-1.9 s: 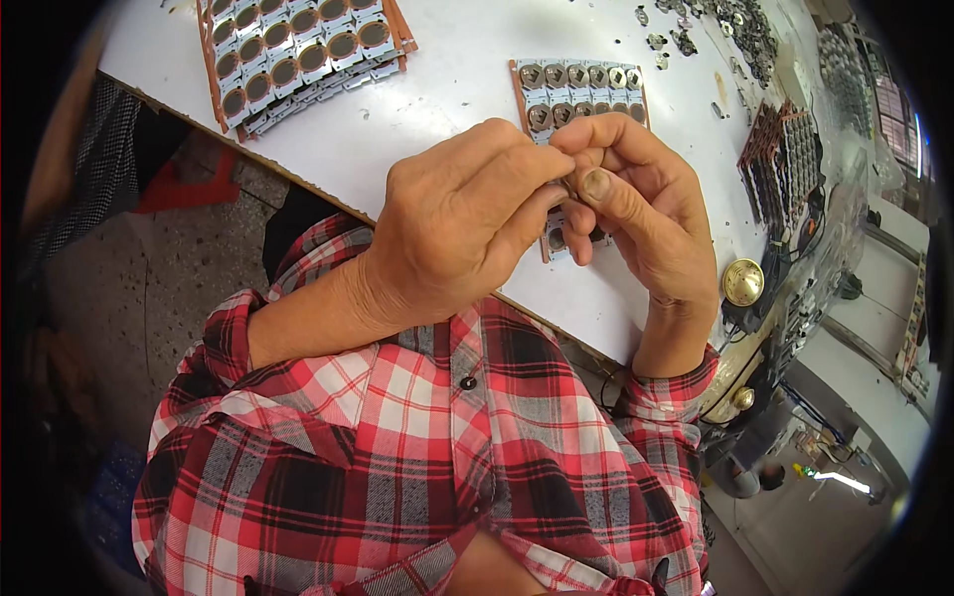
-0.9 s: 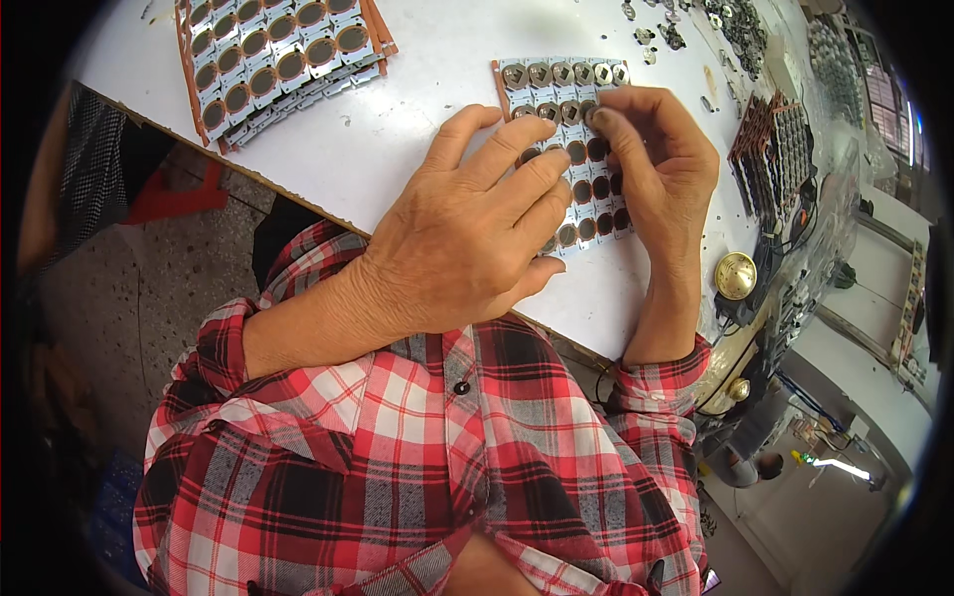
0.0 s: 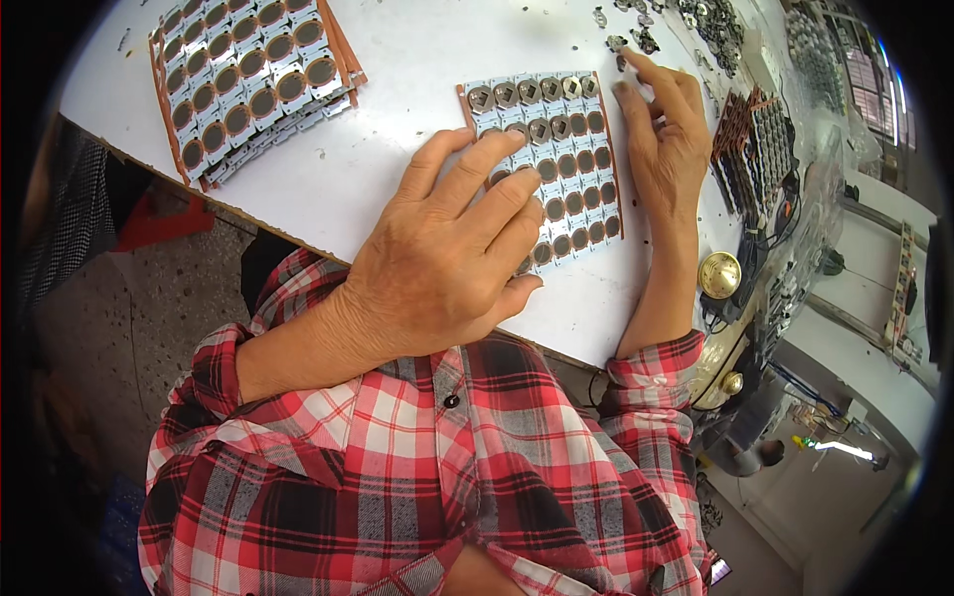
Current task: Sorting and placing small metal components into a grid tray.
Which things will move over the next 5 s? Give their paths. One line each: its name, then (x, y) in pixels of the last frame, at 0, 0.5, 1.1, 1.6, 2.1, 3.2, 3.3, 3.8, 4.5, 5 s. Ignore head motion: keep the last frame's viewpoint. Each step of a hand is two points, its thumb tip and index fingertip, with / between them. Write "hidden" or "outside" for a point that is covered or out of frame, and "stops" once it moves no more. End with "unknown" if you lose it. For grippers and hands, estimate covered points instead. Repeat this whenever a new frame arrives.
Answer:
small silver metal clip: hidden hidden hidden (615, 45) (663, 120) (594, 115) (592, 113) (593, 115) (588, 104) (588, 104)
right hand: (628, 89)/(630, 68) (603, 124)/(602, 104) (587, 128)/(583, 108) (628, 83)/(619, 44) (676, 114)/(670, 97) (617, 120)/(605, 112) (611, 119)/(596, 111) (599, 120)/(603, 100) (626, 100)/(621, 76) (659, 121)/(651, 93)

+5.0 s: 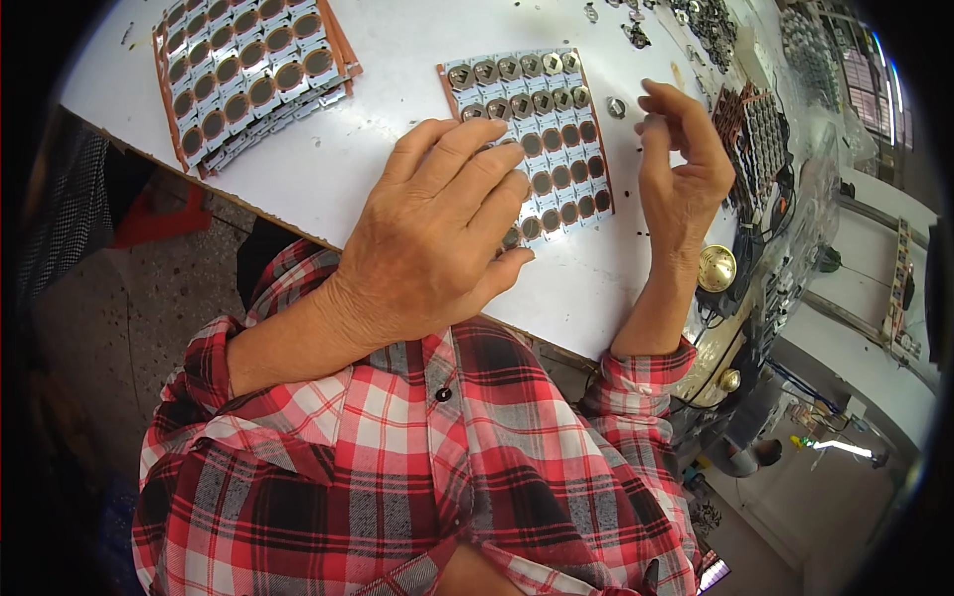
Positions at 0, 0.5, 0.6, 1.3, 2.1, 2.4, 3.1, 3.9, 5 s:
small silver metal clip: (616, 107) (623, 113) (625, 116) (485, 166) (476, 168) (472, 161) (462, 145) stops
small silver metal clip: hidden hidden hidden hidden hidden hidden (604, 26) (510, 154) (506, 145)
left hand: (507, 252)/(521, 185) (499, 257)/(517, 213) (497, 258)/(515, 223) (493, 272)/(496, 224) (486, 263)/(461, 170) (484, 260)/(487, 169) (486, 259)/(494, 172) (486, 256)/(496, 196) (489, 256)/(498, 198)
right hand: (651, 114)/(643, 86) (622, 118)/(619, 98) (617, 119)/(616, 102) (502, 162)/(507, 148) (502, 175)/(493, 163) (602, 51)/(591, 29) (616, 44)/(609, 22) (533, 137)/(526, 147) (527, 139)/(525, 118)

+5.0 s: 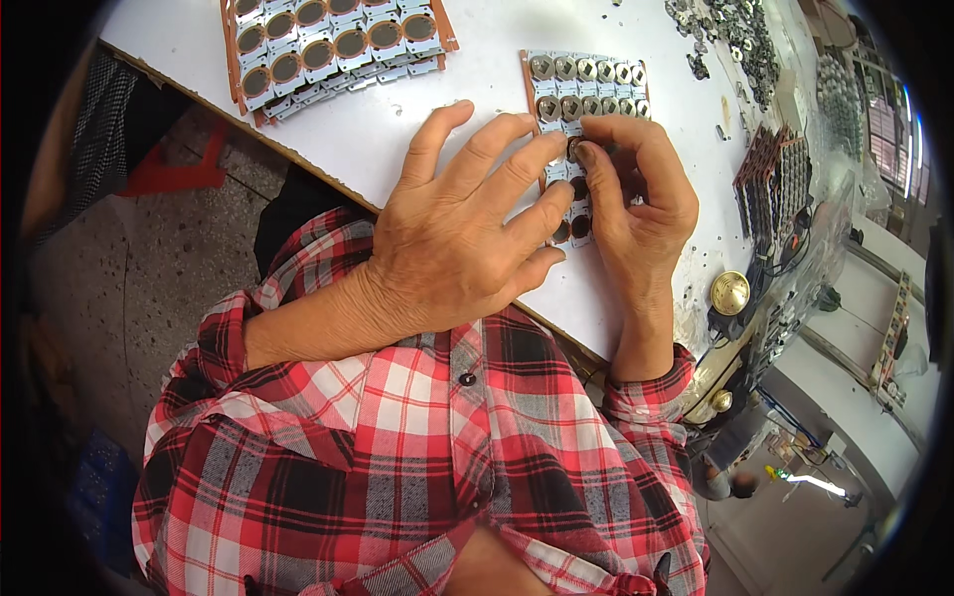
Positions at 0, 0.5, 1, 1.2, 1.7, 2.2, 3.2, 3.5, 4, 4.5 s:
left hand: (534, 252)/(556, 197) (524, 255)/(546, 197) (531, 252)/(572, 168) (529, 256)/(582, 155) (523, 249)/(574, 155) (516, 237)/(551, 153) (509, 227)/(552, 147) (502, 224)/(551, 148) (511, 232)/(555, 150) (504, 228)/(550, 147)
right hand: (588, 145)/(591, 125) (571, 167)/(559, 135) (701, 103)/(701, 71) (719, 93)/(707, 60) (722, 153)/(724, 135) (712, 170)/(721, 136) (691, 172)/(687, 158) (697, 193)/(697, 178) (699, 170)/(693, 173) (687, 180)/(691, 173)

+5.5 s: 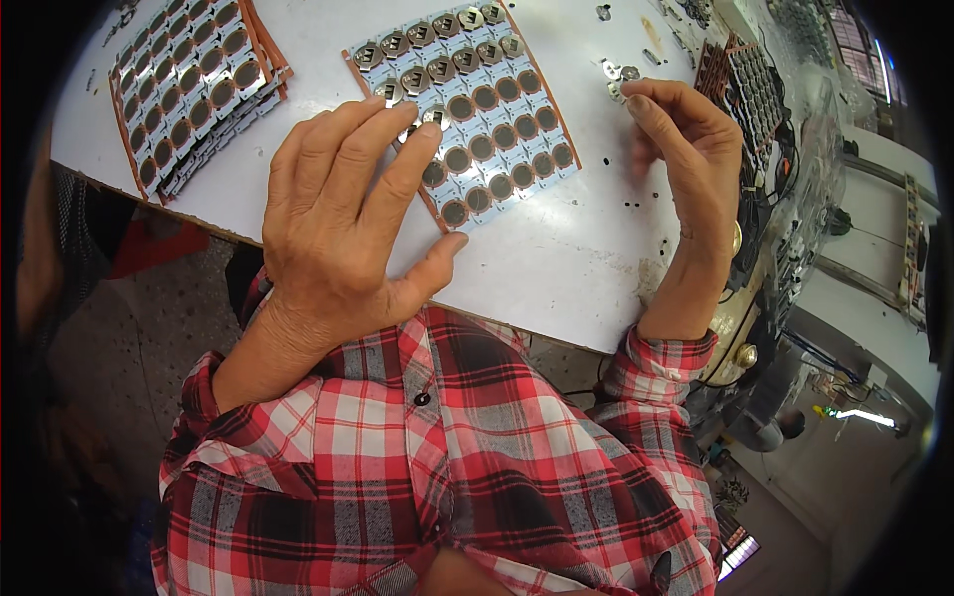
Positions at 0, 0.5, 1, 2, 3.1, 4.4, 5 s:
small silver metal clip: (620, 92) (568, 102) (475, 130) stops
small silver metal clip: (617, 90) (617, 90) (617, 90) (617, 90) (602, 83) (505, 123) (504, 120)
left hand: (424, 231)/(432, 131) (435, 243)/(438, 141) (444, 254)/(460, 165) (447, 251)/(450, 169) (446, 254)/(454, 170) (459, 255)/(459, 170) (460, 263)/(461, 176)
right hand: (631, 99)/(620, 97) (591, 96)/(578, 75) (509, 128)/(498, 101) (488, 142)/(482, 125) (617, 93)/(615, 73) (524, 123)/(516, 114) (522, 128)/(516, 105)

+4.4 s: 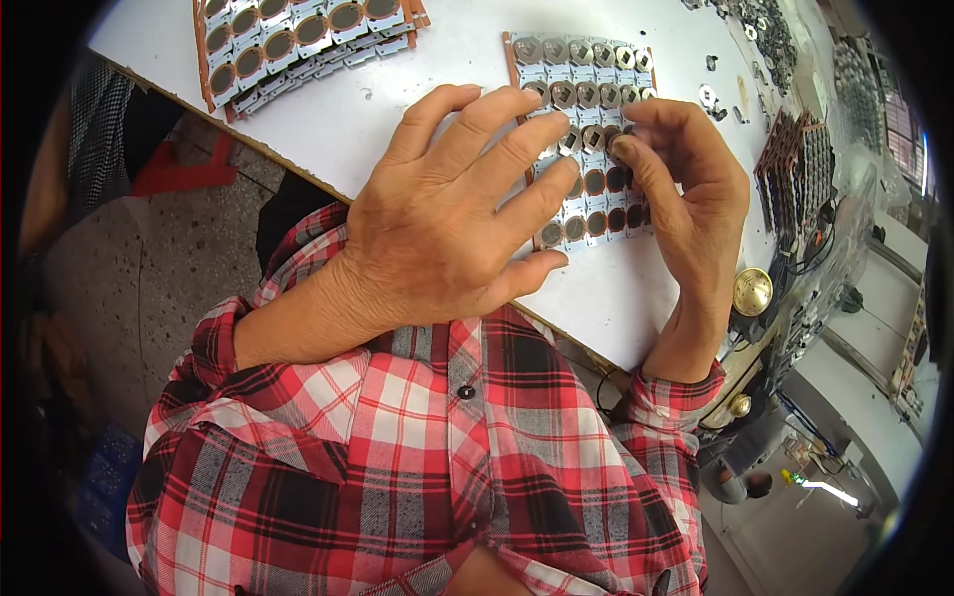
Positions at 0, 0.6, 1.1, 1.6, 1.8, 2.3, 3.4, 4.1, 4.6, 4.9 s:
small silver metal clip: (718, 113) (718, 113) (707, 145) (712, 151) (710, 149) (685, 154) (679, 143) (624, 132) stops
right hand: (624, 144)/(619, 133) (619, 148)/(620, 124) (708, 155)/(712, 136) (730, 150)/(731, 144) (718, 151)/(721, 149) (706, 140)/(697, 134) (669, 157)/(670, 144) (639, 141)/(635, 130) (638, 134)/(642, 122) (633, 139)/(635, 124)

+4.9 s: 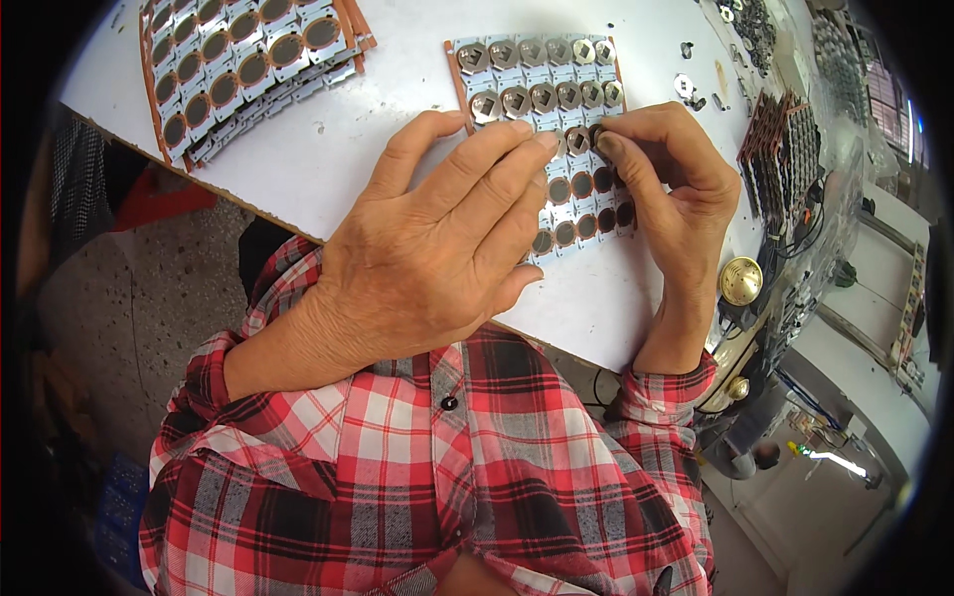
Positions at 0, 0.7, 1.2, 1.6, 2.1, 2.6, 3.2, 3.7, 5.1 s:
small silver metal clip: (599, 136) (595, 135) (588, 155) (623, 139) (604, 143) (597, 135) (602, 137) (592, 138) (592, 138)
small silver metal clip: (683, 85) (683, 85) (683, 85) (683, 85) (683, 85) (683, 85) (683, 85) (683, 85) (614, 136)
right hand: (607, 140)/(608, 124) (598, 162)/(611, 144) (599, 166)/(608, 150) (630, 148)/(628, 129) (619, 143)/(616, 133) (613, 144)/(607, 131) (608, 146)/(610, 126) (684, 101)/(691, 81) (624, 142)/(629, 120)

